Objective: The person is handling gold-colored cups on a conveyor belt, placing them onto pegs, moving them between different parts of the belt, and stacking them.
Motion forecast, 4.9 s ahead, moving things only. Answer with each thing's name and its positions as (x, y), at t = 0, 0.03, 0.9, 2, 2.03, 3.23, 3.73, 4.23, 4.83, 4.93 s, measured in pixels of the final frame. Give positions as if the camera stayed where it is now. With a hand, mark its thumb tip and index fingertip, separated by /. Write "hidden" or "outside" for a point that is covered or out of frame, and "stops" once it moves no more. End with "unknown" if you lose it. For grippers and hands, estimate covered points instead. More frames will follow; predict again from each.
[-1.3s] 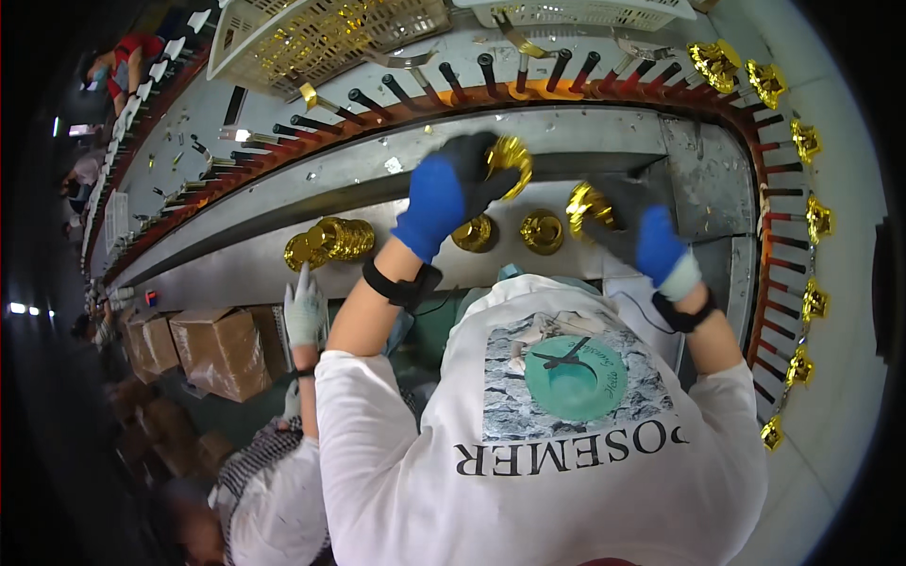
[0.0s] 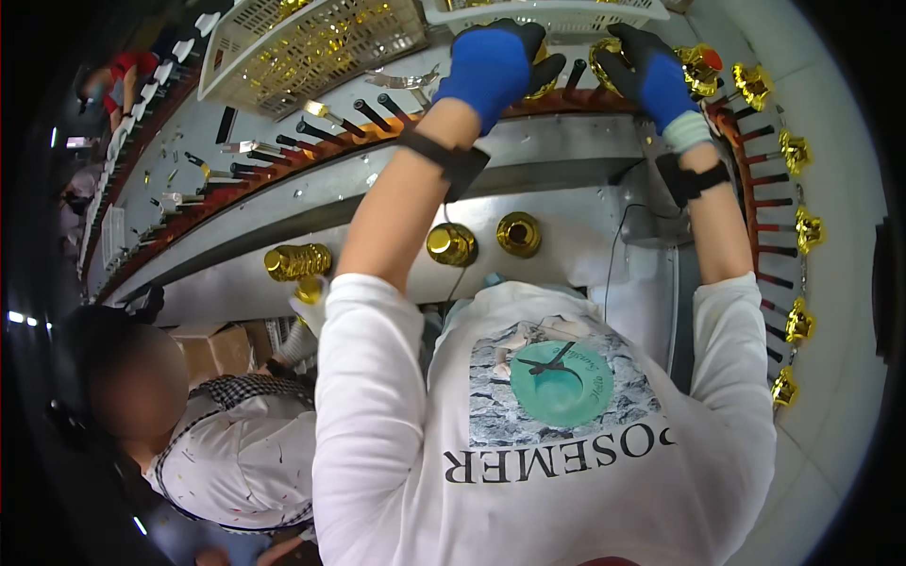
gold cup: (698, 71) (698, 71) (698, 71) (388, 253) (386, 260) hidden hidden hidden hidden hidden
gold cup: (750, 86) (750, 86) (677, 56) (527, 86) (498, 104) hidden hidden hidden hidden hidden
gold cup: (794, 153) (794, 153) (794, 153) (794, 153) (794, 153) (407, 258) (445, 244) (445, 244) hidden hidden
gold cup: (807, 231) (807, 231) (807, 231) (807, 231) (807, 231) (491, 236) (519, 234) (519, 234) hidden hidden
gold cup: (798, 321) (798, 321) (798, 321) (798, 321) (798, 321) (798, 321) (798, 321) (485, 91) (466, 236) (466, 239)
gold cup: (783, 386) (783, 386) (783, 386) (783, 386) (783, 386) (783, 386) (783, 386) (600, 80) (524, 227) (526, 233)
left hand: (553, 60)/(532, 34) (549, 65)/(527, 41) (558, 128)/(548, 78) (400, 243)/(381, 219) (392, 254)/(375, 232) (421, 250)/(404, 219) (459, 203)/(433, 161) (486, 108)/(463, 66) (473, 238)/(447, 211) (474, 239)/(442, 208)
right hand: (603, 47)/(611, 23) (605, 52)/(612, 27) (653, 60)/(677, 37) (539, 89)/(560, 38) (512, 112)/(530, 52) (488, 235)/(481, 188) (586, 113)/(608, 76) (588, 98)/(584, 65) (532, 235)/(519, 216) (529, 237)/(520, 205)

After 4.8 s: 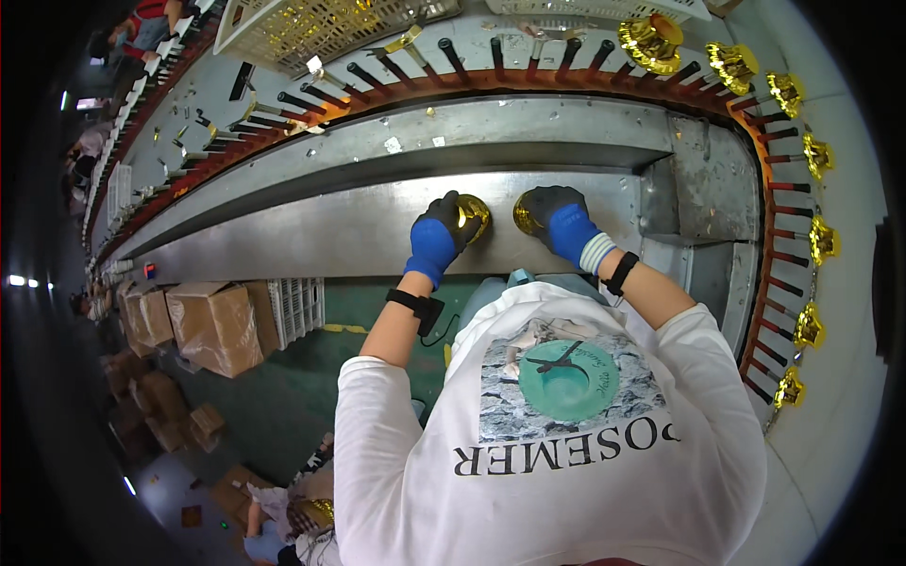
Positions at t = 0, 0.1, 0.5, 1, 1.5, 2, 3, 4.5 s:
gold cup: (529, 212) (531, 218) (545, 223) hidden hidden hidden hidden hidden
gold cup: (651, 42) (651, 42) (585, 37) (459, 188) (442, 224) hidden hidden hidden
gold cup: (732, 67) (732, 67) (671, 46) (558, 200) (524, 216) hidden hidden hidden
stack of gold cups: (471, 219) (471, 219) (471, 219) (471, 219) (471, 219) (473, 227) (389, 229) hidden
stack of gold cups: (528, 215) (528, 215) (528, 215) (528, 215) (528, 215) (537, 219) (435, 215) (435, 215)
gold cup: (822, 241) (822, 241) (822, 241) (822, 241) (822, 241) (822, 241) (822, 241) (816, 129)
gold cup: (807, 327) (807, 327) (807, 327) (807, 327) (807, 327) (807, 327) (807, 327) (841, 153)
left hand: (478, 220)/(454, 191) (478, 221)/(449, 187) (605, 57)/(581, 18) (471, 194)/(455, 156) (414, 219)/(401, 198) (425, 202)/(464, 205) (477, 223)/(486, 220) (657, 51)/(638, 20)
right hand: (538, 222)/(527, 201) (535, 223)/(528, 190) (662, 31)/(677, 8) (563, 211)/(560, 164) (534, 223)/(549, 182) (509, 246)/(526, 181) (577, 147)/(575, 132) (705, 72)/(702, 47)

